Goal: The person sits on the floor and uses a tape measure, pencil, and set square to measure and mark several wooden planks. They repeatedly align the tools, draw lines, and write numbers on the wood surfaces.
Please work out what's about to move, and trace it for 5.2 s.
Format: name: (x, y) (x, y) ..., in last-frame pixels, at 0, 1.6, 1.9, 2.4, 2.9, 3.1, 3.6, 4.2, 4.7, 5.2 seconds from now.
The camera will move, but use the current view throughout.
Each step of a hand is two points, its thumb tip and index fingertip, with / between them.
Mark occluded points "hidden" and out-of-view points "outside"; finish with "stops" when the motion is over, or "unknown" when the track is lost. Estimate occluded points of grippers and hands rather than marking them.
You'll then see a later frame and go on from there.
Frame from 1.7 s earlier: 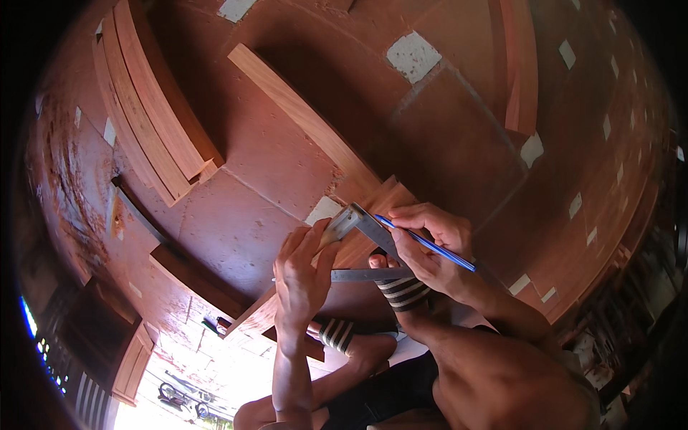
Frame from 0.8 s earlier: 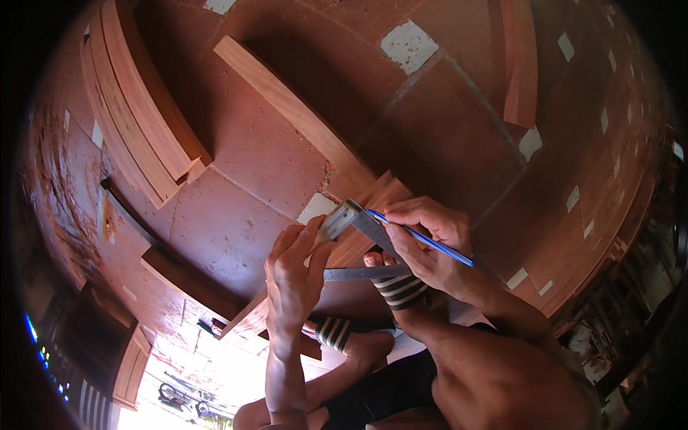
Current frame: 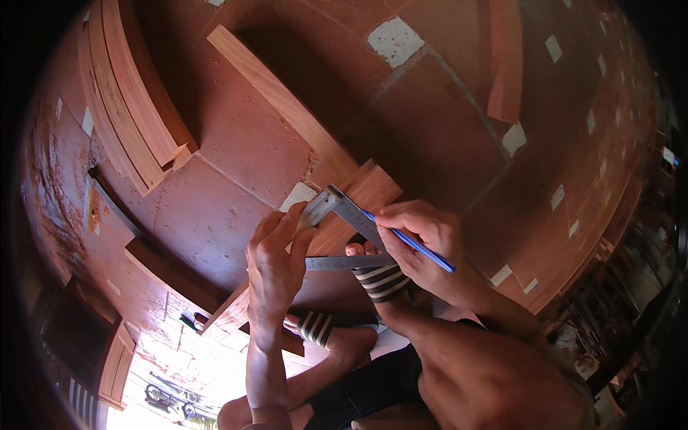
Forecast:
metal triangular set square: (340, 224) (342, 235) (342, 231) (345, 236) (295, 271) (234, 317) (216, 384) (187, 394) (171, 383) (173, 380)
blue pen: (410, 241) (411, 246) (409, 239) (416, 252) (398, 186) (357, 181) (368, 165) (461, 179) (529, 195) (528, 140)
curved wooden plank: (317, 236) (317, 236) (317, 236) (317, 236) (317, 236) (247, 292) (257, 252) (312, 307) (564, 132) (558, 69)
left hand: (305, 231)/(300, 203) (304, 241)/(304, 213) (304, 238)/(304, 208) (305, 237)/(303, 214) (257, 243)/(248, 223) (194, 290)/(188, 275) (180, 356)/(178, 341) (151, 371)/(159, 368) (145, 371)/(145, 352) (150, 372)/(153, 358)
right hand: (384, 226)/(382, 216) (385, 233)/(380, 221) (384, 228)/(380, 217) (395, 242)/(393, 236) (372, 202)/(369, 173) (351, 212)/(333, 176) (365, 167)/(358, 145) (402, 263)/(404, 240) (515, 184)/(515, 180) (507, 131)/(528, 127)

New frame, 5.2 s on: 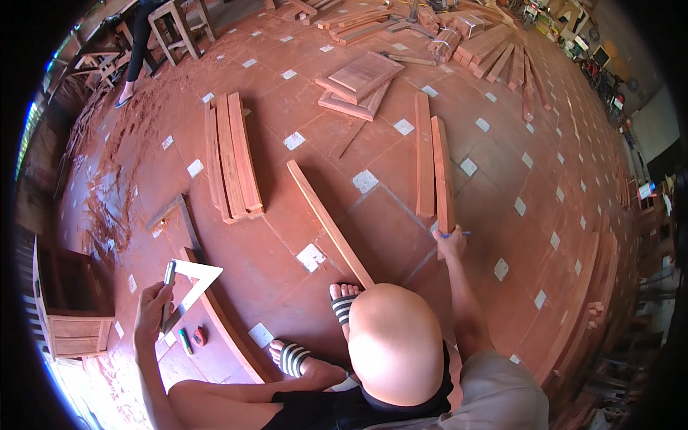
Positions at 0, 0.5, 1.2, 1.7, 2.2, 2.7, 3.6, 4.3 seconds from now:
metal triangular set square: (188, 288) (183, 300) (141, 385) (140, 412) (120, 397) (184, 375) (190, 371) (190, 371)
blue pen: (454, 233) (449, 196) (331, 174) (348, 244) (388, 219) (433, 190) (373, 178) (371, 225)
red tape measure: (200, 335) (200, 335) (200, 335) (200, 335) (200, 335) (200, 335) (200, 335) (177, 329)
curved wooden plank: (443, 174) (436, 151) (422, 152) stops
left hand: (168, 285)/(174, 287) (161, 299)/(164, 310) (139, 390)/(147, 394) (150, 418)/(155, 419) (130, 403)/(133, 400) (195, 383)/(199, 383) (193, 346)/(187, 346) (184, 328)/(179, 322)
right hand: (436, 230)/(453, 226) (437, 192)/(444, 189) (314, 176)/(318, 165) (341, 233)/(343, 222) (383, 249)/(387, 239) (418, 184)/(420, 171) (355, 191)/(341, 167) (359, 244)/(339, 222)

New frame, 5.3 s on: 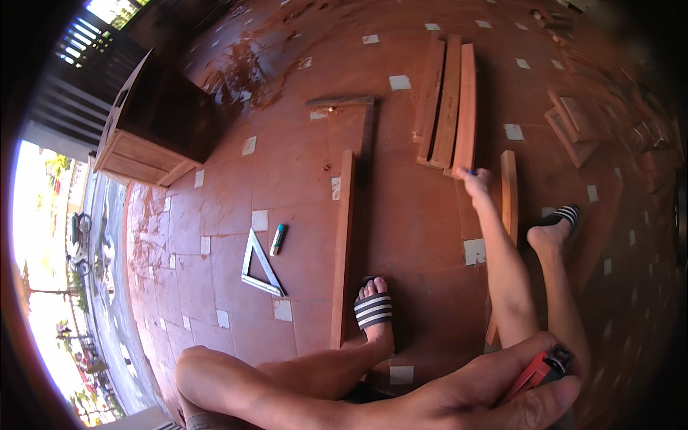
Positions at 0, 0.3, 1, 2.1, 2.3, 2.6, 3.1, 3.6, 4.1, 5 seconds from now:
blue pen: (470, 173) (470, 216) (473, 258) (499, 277) (498, 273) (498, 254) (458, 171) (475, 227) (490, 305) (414, 306)
red tape measure: (537, 374) outside outside hidden hidden hidden hidden hidden (375, 414) (371, 413)
curved wooden plank: (467, 110) (467, 142) (467, 192) (424, 261) (419, 271) (420, 260) stops
curved wooden plank: hidden (495, 132) (495, 132) (495, 132) (495, 132) (495, 132) (475, 107) (492, 148) (506, 267) (457, 253)
right hand: (457, 169)/(469, 173) (452, 221)/(467, 211) (467, 244)/(472, 246) (482, 294)/(496, 275) (483, 293)/(493, 273) (484, 272)/(494, 253) (436, 174)/(460, 165) (463, 210)/(462, 208) (473, 296)/(448, 293) (399, 301)/(396, 314)

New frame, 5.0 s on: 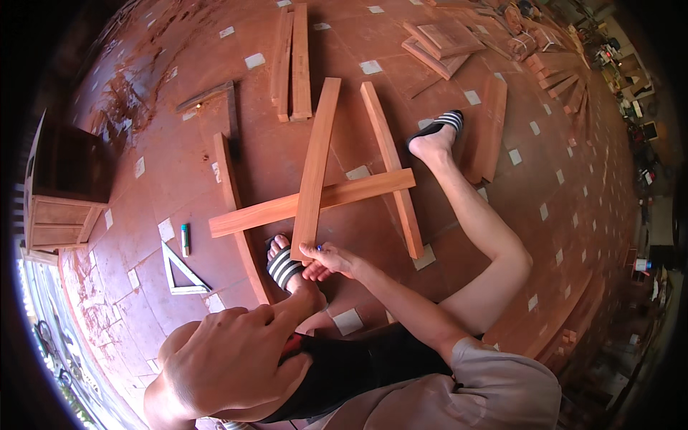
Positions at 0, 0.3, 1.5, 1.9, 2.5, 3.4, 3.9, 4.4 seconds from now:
blue pen: (319, 247) (333, 150) (321, 161) (323, 169) (317, 110) (354, 139) (337, 244) (345, 197)
red tape measure: (291, 344) (288, 346) (297, 342) (289, 347) (285, 343) (278, 337) hidden hidden
curved wooden plank: (316, 169) (310, 169) (294, 179) (299, 184) (307, 185) stops
curved wooden plank: (301, 60) (301, 60) (301, 60) (301, 60) (304, 56) (325, 76) (318, 151) (309, 163)
left hand: (300, 361)/(278, 335) (302, 359)/(279, 334) (296, 351)/(278, 337) (299, 352)/(271, 345) (289, 334)/(262, 338) (291, 336)/(257, 337) (254, 225)/(254, 231) (307, 223)/(320, 228)
right hand: (302, 247)/(308, 262) (332, 161)/(322, 145) (311, 194)/(322, 165) (311, 191)/(324, 171) (306, 106)/(315, 105) (342, 122)/(330, 132) (313, 247)/(330, 245) (322, 191)/(330, 197)

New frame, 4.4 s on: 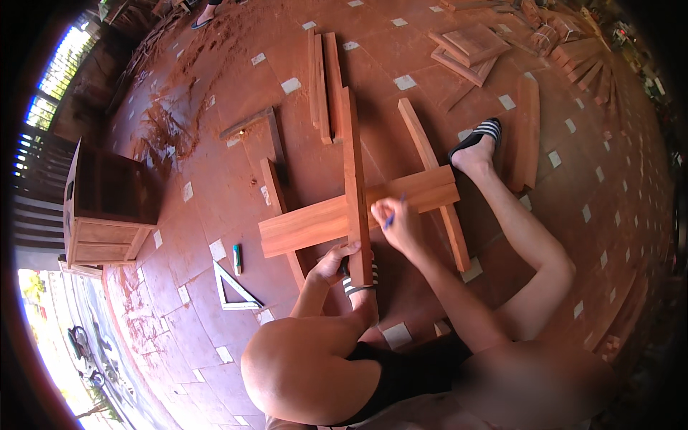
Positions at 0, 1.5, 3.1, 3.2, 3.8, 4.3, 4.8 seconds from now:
blue pen: (392, 215) (371, 175) (369, 171) (372, 169) (356, 136) (355, 131) (348, 134)
curved wooden plank: (356, 185) (356, 191) (334, 181) (327, 182) (356, 191) stops
left hand: (357, 242)/(370, 246) (370, 250)/(372, 258) (333, 227)/(331, 219) (347, 218)/(345, 211) stops
right hand: (370, 211)/(378, 216) (366, 179)/(371, 186) (355, 194)/(355, 168) (359, 193)/(360, 169) (336, 151)/(353, 126) (337, 140)/(352, 115) (339, 133)/(342, 136)

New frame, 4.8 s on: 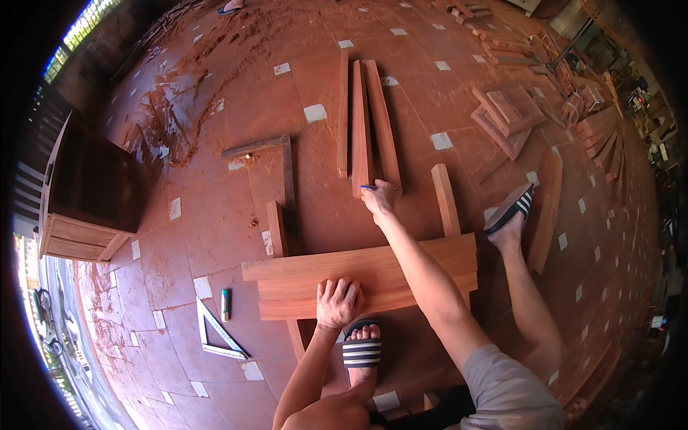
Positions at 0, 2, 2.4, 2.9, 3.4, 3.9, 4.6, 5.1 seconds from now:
blue pen: (370, 187) hidden (432, 304) (440, 319) (419, 337) (408, 343) (410, 338) (439, 316)
curved wooden plank: (361, 129) (404, 203) (412, 234) (407, 252) (400, 254) (389, 255) (365, 252) (371, 235)
left hand: (357, 290)/(356, 284) (565, 325)/(575, 309) (401, 288)/(402, 270) (382, 331)/(383, 326) (388, 330)/(390, 323) (376, 322)/(379, 320) (346, 307)/(365, 311) (354, 324)/(343, 311)
right hand: (361, 184)/(362, 188) (436, 287)/(417, 285) (438, 292)/(416, 291) (426, 310)/(410, 310) (402, 337)/(396, 317) (386, 347)/(395, 326) (394, 339)/(395, 328) (425, 312)/(429, 299)

